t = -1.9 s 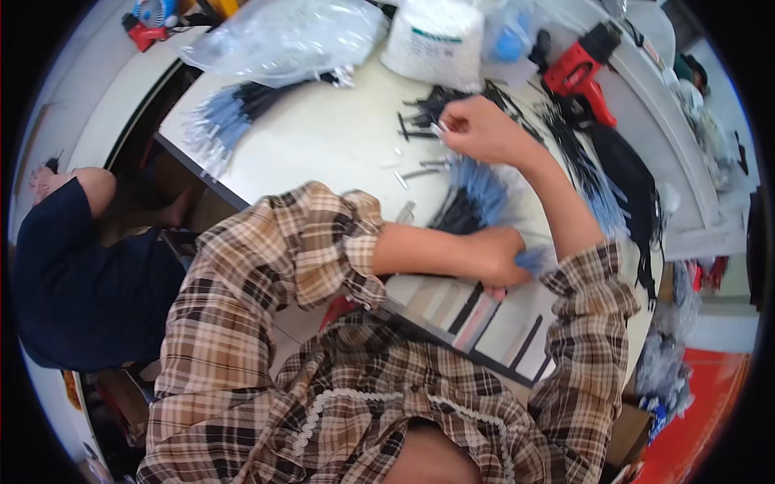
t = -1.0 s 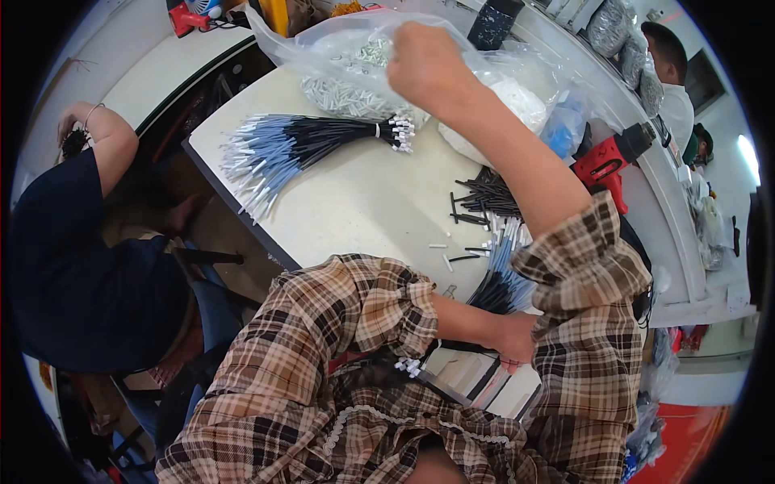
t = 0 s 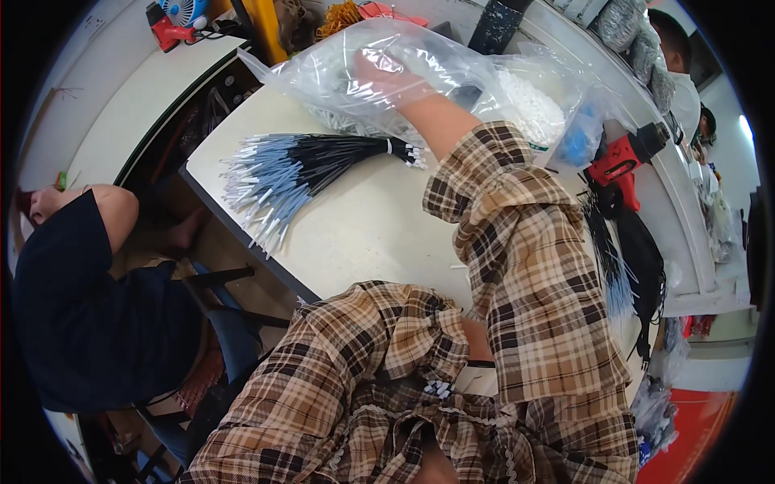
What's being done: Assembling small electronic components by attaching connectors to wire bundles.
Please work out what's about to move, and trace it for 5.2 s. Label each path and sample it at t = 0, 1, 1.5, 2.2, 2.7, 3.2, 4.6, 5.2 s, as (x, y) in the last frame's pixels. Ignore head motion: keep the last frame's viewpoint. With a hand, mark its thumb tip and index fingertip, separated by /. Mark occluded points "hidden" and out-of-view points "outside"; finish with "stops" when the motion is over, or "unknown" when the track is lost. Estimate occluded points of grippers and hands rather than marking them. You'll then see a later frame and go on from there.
clear plastic bag of sleeves: (363, 79) (361, 76) (421, 123) stops
handful of white sleeves: hidden (417, 113) (601, 320) (581, 325) (575, 319) stops
fanned black and blue wire bundle: hidden (501, 312) (478, 286) (467, 253) (447, 260) (459, 263) (445, 265) (445, 265)
small white sleeve: hidden hidden hidden hidden hidden (552, 338) (571, 327) (547, 326)
left hand: (523, 364)/(517, 367) (539, 369)/(531, 367) (531, 341)/(523, 324) (505, 317)/(534, 282) (520, 320)/(533, 314) (531, 312)/(540, 308) (531, 323)/(533, 318) (517, 328)/(517, 323)
right hand: (364, 72)/(371, 75) (390, 86)/(391, 94) (599, 312)/(591, 314) (583, 326)/(589, 315) (547, 327)/(552, 322) (548, 340)/(556, 330) (574, 322)/(570, 317) (546, 322)/(543, 321)

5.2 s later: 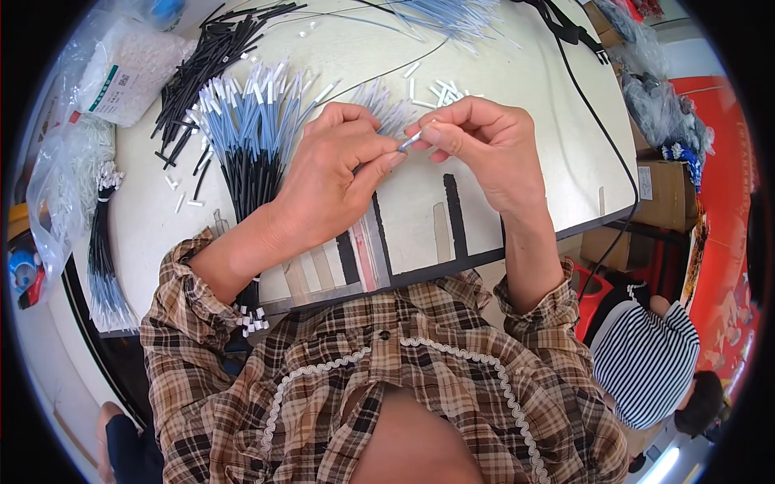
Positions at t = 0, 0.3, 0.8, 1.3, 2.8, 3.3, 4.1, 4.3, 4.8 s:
small white sleeve: (414, 138) (406, 145) (404, 153) (410, 183) stops
small white sleeve: hidden hidden hidden hidden (428, 127) (424, 137) (405, 186) (423, 205) (394, 156)
blue-tipped black wire: (404, 145) (400, 150) (388, 162) (386, 184) (378, 184) stops
blue-tipped black wire: hidden hidden hidden hidden (407, 144) (402, 159) (395, 191) (389, 216) (372, 189)
left hand: (395, 161)/(393, 154) (393, 166)/(393, 157) (378, 178)/(379, 175) (367, 172)/(385, 146) (396, 153)/(403, 158) (392, 172)/(396, 174) (390, 196)/(386, 195) (369, 164)/(368, 149) (352, 157)/(345, 149)
right hand: (425, 124)/(422, 124) (412, 140)/(418, 143) (397, 160)/(404, 158) (445, 173)/(451, 158) (440, 116)/(437, 114) (435, 128)/(430, 123) (415, 190)/(413, 183) (429, 209)/(427, 204) (436, 119)/(442, 111)

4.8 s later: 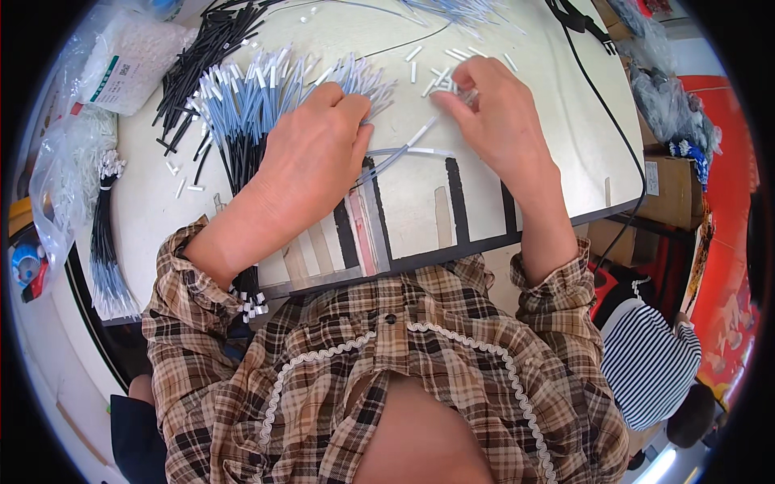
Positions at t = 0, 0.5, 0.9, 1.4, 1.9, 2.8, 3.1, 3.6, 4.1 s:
small white sleeve: hidden hidden (419, 75) (423, 79) (429, 78) (423, 88) (402, 110) (403, 113) (410, 135)
blue-tipped black wire: hidden hidden (398, 97) (398, 97) (401, 96) (402, 105) (396, 116) (389, 122) (393, 140)
left hand: (364, 127)/(358, 119) (369, 123)/(368, 114) (381, 114)/(386, 110) (383, 115)/(386, 114) (388, 115)/(392, 113) (391, 120)/(394, 118) (389, 127)/(391, 125) (384, 136)/(380, 146) (386, 148)/(377, 145)
right hand: (453, 95)/(459, 88) (445, 79)/(441, 66) (434, 65)/(422, 58) (436, 69)/(422, 65) (443, 68)/(432, 71) (434, 77)/(423, 74) (411, 94)/(407, 102) (405, 100)/(405, 105) (438, 117)/(432, 115)

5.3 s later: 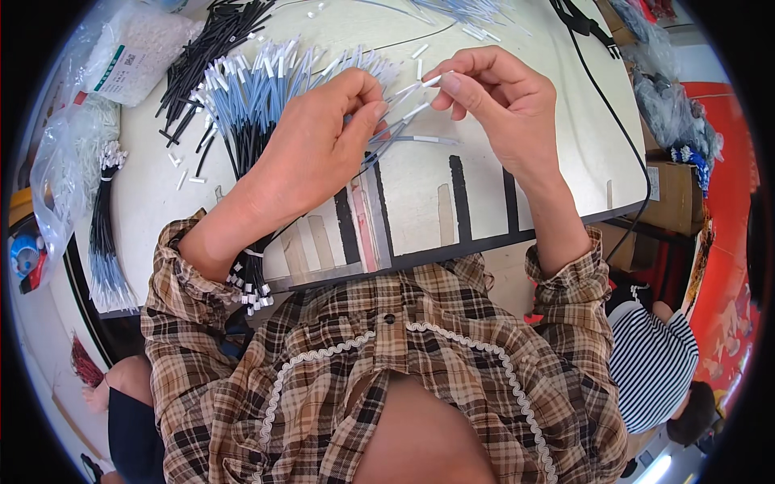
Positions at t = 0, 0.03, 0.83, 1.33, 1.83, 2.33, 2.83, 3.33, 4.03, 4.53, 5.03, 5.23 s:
small white sleeve: (431, 81) (429, 81) (426, 89) (399, 111) (395, 114) (392, 135) (410, 108) (410, 108) hidden hidden hidden hidden
small white sleeve: hidden hidden hidden hidden hidden hidden (490, 114) (464, 80) (429, 69) (434, 61) stops
blue-tipped black wire: (397, 97) (397, 97) (403, 106) (392, 118) (386, 126) (386, 139) (395, 128) (395, 128) hidden hidden hidden hidden
left hand: (379, 109)/(378, 110) (380, 109)/(379, 109) (385, 122)/(390, 122) (384, 129)/(386, 124) (381, 140)/(377, 140) (383, 148)/(375, 149) (379, 122)/(370, 113) (372, 109)/(369, 106) (390, 116)/(396, 93) (387, 105)/(394, 84) (395, 112)/(399, 91) (398, 114)/(403, 93)
right hand: (444, 78)/(440, 73) (443, 78)/(439, 73) (437, 87)/(432, 83) (415, 106)/(413, 103) (405, 108)/(405, 108) (413, 125)/(410, 121) (513, 123)/(513, 117) (475, 84)/(463, 73) (440, 61)/(430, 54) (454, 53)/(438, 44) (452, 54)/(436, 43) (446, 56)/(432, 47)

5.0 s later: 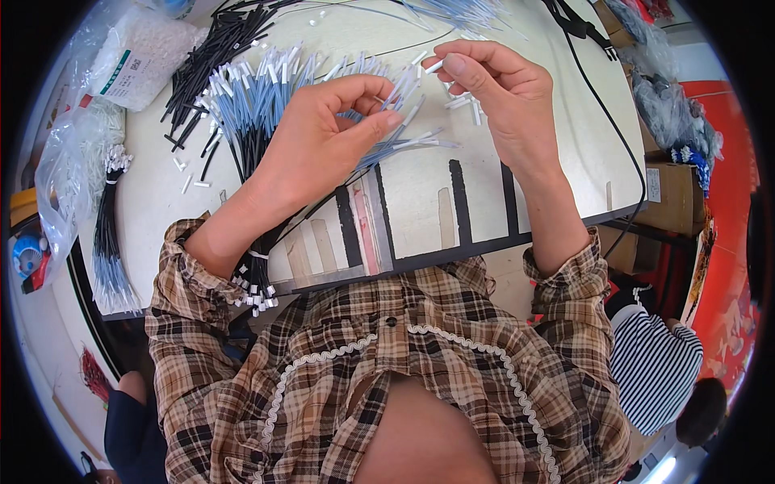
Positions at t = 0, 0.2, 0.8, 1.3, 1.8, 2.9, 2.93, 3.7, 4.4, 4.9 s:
small white sleeve: (434, 68) (429, 69) (434, 70) (428, 72) (435, 71) (434, 83) (434, 84) (424, 96) (417, 103) (413, 138)
blue-tipped black wire: (394, 96) (395, 97) (394, 92) (400, 97) (408, 96) (411, 105) (412, 105) (408, 114) (403, 119) (400, 144)
left hand: (397, 117)/(400, 97) (399, 119)/(403, 99) (392, 113)/(405, 88) (395, 116)/(403, 100) (402, 114)/(402, 133) (405, 119)/(399, 150) (405, 119)/(399, 151) (403, 132)/(400, 146) (395, 137)/(394, 141) (394, 156)/(391, 156)
right hand: (452, 60)/(436, 50) (445, 63)/(432, 54) (448, 67)/(436, 56) (443, 71)/(428, 60) (451, 68)/(433, 56) (447, 79)/(433, 69) (447, 79)/(433, 69) (435, 91)/(423, 79) (425, 100)/(415, 98) (426, 136)/(415, 131)

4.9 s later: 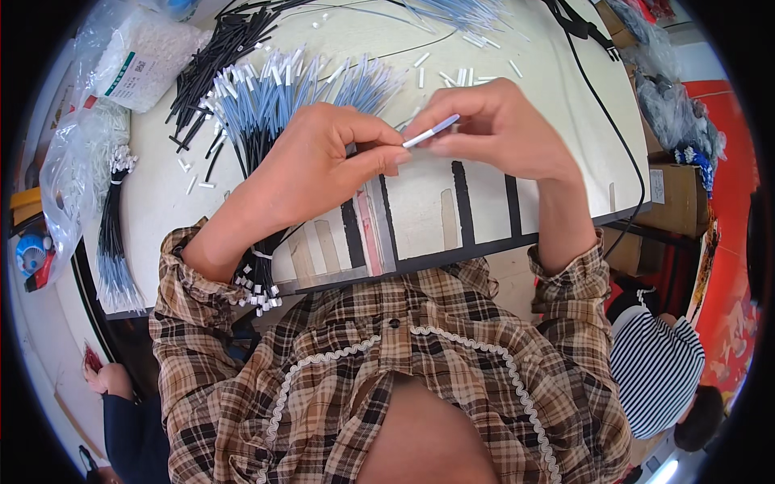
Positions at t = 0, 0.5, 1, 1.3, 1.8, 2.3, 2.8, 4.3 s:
small white sleeve: (418, 139) (419, 139) (399, 107) (393, 101) (387, 93) (389, 94) (392, 102) hidden
small white sleeve: hidden hidden (473, 116) (460, 117) (439, 81) (438, 81) (416, 99) (443, 178)
blue-tipped black wire: (404, 145) (404, 147) (381, 129) (384, 114) (381, 103) (381, 104) (383, 112) hidden
blue-tipped black wire: hidden hidden hidden hidden (410, 93) (410, 95) (404, 107) (405, 185)
left hand: (399, 157)/(396, 158) (387, 156)/(398, 145) (388, 156)/(378, 140) (399, 126)/(400, 106) (393, 113)/(398, 112) (394, 112)/(399, 113) (398, 118)/(401, 116) (379, 123)/(374, 98)
right hand: (430, 137)/(419, 133) (469, 110)/(468, 102) (488, 114)/(485, 100) (477, 116)/(477, 110) (453, 74)/(438, 66) (455, 75)/(439, 68) (429, 91)/(420, 96) (465, 161)/(468, 160)

